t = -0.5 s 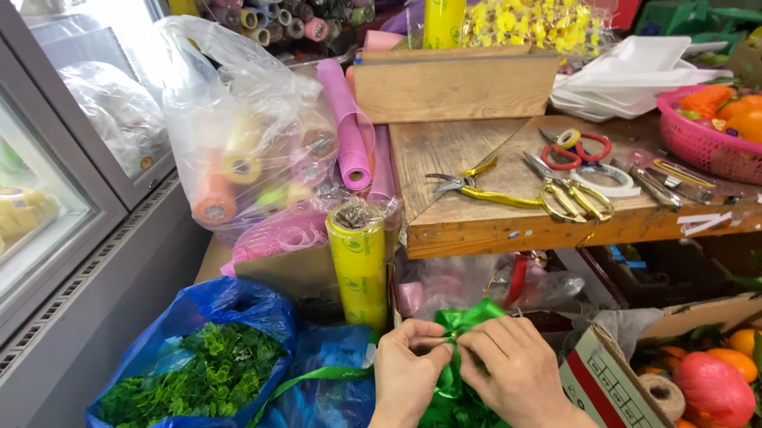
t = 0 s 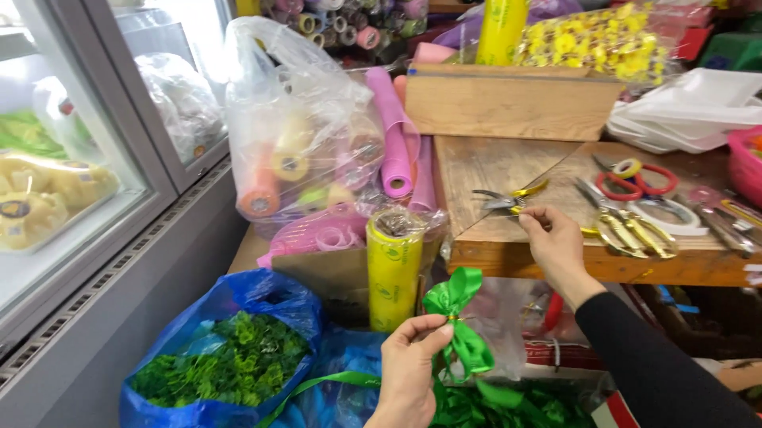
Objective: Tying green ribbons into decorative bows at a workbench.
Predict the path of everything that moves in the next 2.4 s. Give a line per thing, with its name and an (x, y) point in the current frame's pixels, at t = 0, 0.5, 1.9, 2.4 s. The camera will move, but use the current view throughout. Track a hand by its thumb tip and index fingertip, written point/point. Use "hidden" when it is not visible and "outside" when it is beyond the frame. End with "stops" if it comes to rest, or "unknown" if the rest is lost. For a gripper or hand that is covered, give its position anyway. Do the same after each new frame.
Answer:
green ribbon bow: (456, 323) (464, 318) (503, 358) (529, 365)
left hand: (452, 329)/(442, 320) (464, 326)/(449, 321) (496, 349)/(498, 333) (499, 372)/(494, 352)
right hand: (524, 219)/(522, 218) (489, 344)/(489, 311) (526, 326)/(520, 351) (541, 324)/(538, 329)

